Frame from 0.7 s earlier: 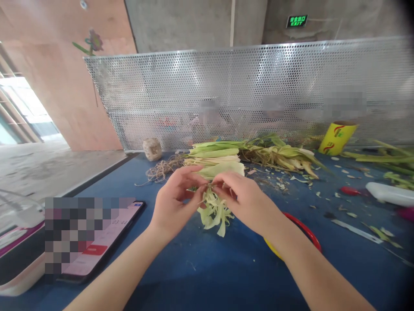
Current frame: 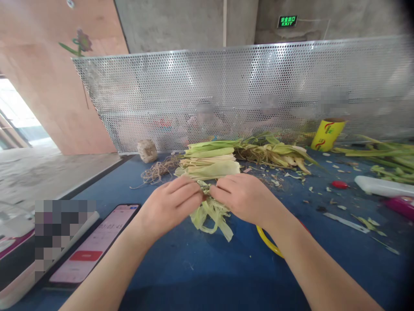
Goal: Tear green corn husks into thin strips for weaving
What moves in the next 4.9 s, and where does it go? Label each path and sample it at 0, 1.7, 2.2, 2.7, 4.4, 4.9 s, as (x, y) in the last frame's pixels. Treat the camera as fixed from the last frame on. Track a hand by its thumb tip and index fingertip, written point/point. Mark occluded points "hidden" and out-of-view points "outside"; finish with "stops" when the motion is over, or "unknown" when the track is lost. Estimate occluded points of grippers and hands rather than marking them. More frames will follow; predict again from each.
left hand: (199, 197)/(201, 202) (206, 203)/(208, 207) (208, 203)/(208, 203) (204, 197)/(209, 195) (203, 196)/(207, 195) (202, 197)/(208, 198)

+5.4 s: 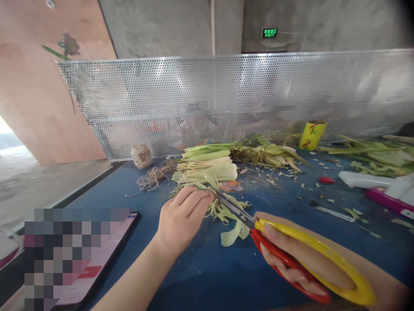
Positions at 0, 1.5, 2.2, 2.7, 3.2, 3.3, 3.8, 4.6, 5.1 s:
braided corn husk strips: (223, 207) (229, 209) (231, 207) (232, 200) (232, 200) (232, 200) (225, 210) (201, 189) (212, 204)
red and yellow scissors: (278, 243) (290, 247) (295, 245) (344, 262) (390, 269) (362, 252) (280, 219) (288, 221) (288, 221)
left hand: (209, 200)/(212, 200) (218, 208)/(217, 216) (213, 201)/(212, 210) (292, 188)/(291, 191) (292, 180)/(295, 164) (258, 186)/(269, 169) (208, 199)/(220, 199) (197, 181)/(199, 182) (207, 188)/(209, 197)
right hand: (254, 223)/(271, 261) (277, 239)/(260, 228) (265, 232)/(264, 243) (330, 276)/(354, 276) (358, 267)/(392, 280) (337, 248)/(361, 255) (273, 208)/(277, 207) (195, 191)/(193, 196) (207, 196)/(204, 195)

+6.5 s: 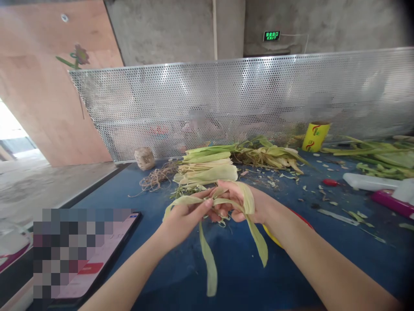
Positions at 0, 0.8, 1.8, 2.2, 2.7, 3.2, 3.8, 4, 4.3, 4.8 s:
braided corn husk strips: (215, 202) (209, 202) (203, 201) (198, 200) (204, 198) (203, 202) (202, 206) (204, 209) (198, 204) (204, 206)
left hand: (214, 203)/(221, 206) (211, 201)/(214, 205) (213, 201)/(211, 204) (215, 209)/(209, 211) (213, 204)/(212, 200) (215, 209)/(213, 210) (222, 234)/(220, 238) (222, 227)/(221, 229) (224, 222)/(223, 224) (222, 218)/(212, 230)
right hand: (216, 182)/(209, 198) (219, 188)/(217, 180) (211, 186)/(208, 197) (203, 205)/(207, 202) (210, 196)/(215, 195) (218, 207)/(207, 204) (209, 212)/(211, 213) (208, 208)/(213, 208) (210, 202)/(217, 205) (211, 198)/(219, 211)

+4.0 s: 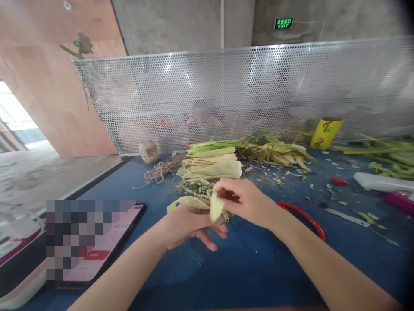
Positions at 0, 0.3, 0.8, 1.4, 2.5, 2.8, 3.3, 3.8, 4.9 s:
braided corn husk strips: (210, 203) (203, 198) (210, 200) (219, 202) (219, 207) (218, 201) (217, 201) (220, 208) (219, 194)
left hand: (227, 222)/(225, 224) (229, 217)/(228, 219) (227, 213)/(217, 224) (235, 232)/(227, 241) (226, 218)/(226, 223) (224, 207)/(221, 214) (227, 212)/(227, 213) (230, 216)/(226, 222) (227, 206)/(229, 208)
right hand: (213, 203)/(218, 203) (215, 197)/(222, 200) (216, 193)/(224, 205) (214, 200)/(211, 192) (229, 188)/(229, 200) (230, 194)/(229, 196) (230, 193)/(229, 194) (226, 205)/(233, 210) (227, 193)/(229, 191)

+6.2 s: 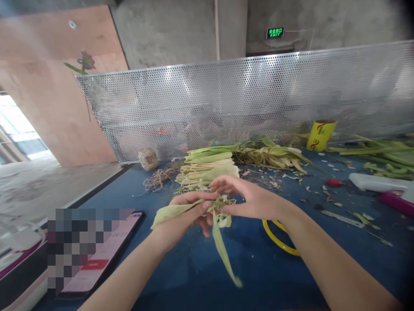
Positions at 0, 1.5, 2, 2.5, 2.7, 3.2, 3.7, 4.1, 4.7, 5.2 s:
braided corn husk strips: (215, 209) (199, 198) (210, 202) (212, 205) (212, 205) (216, 210) (217, 210) (212, 205) (204, 204) (212, 200)
left hand: (213, 202)/(216, 196) (200, 187)/(201, 173) (210, 202)/(210, 194) (214, 210)/(217, 216) (220, 214)/(224, 222) (220, 207)/(224, 218) (220, 211)/(227, 217) (217, 209)/(223, 214) (210, 201)/(211, 207) (214, 200)/(214, 202)
right hand: (225, 206)/(216, 193) (207, 209)/(203, 207) (215, 202)/(214, 206) (214, 190)/(219, 204) (209, 195)/(209, 206) (213, 199)/(211, 205) (215, 198)/(212, 203) (216, 196)/(217, 201) (215, 222)/(205, 221) (214, 187)/(220, 199)

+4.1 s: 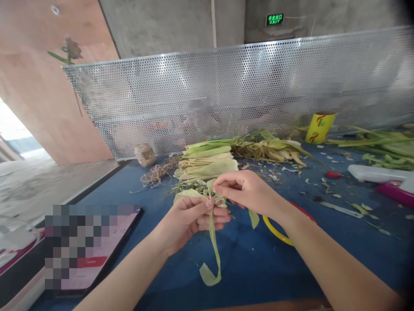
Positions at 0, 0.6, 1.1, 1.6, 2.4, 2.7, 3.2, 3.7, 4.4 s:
braided corn husk strips: (211, 200) (203, 198) (210, 194) (206, 196) (202, 207) (202, 211) (212, 215) (207, 212) (206, 198)
left hand: (216, 203)/(222, 209) (208, 195)/(210, 201) (212, 195)/(213, 196) (214, 203)/(212, 205) (220, 224)/(217, 226) (222, 231)/(219, 229) (215, 224)/(212, 227) (222, 228)/(222, 225) (221, 212)/(217, 215)
right hand: (215, 191)/(215, 195) (214, 216)/(204, 216) (212, 181)/(219, 193) (211, 192)/(219, 194) (216, 223)/(215, 220) (215, 215)/(219, 216) (225, 238)/(206, 232) (219, 241)/(216, 234) (211, 197)/(216, 198)

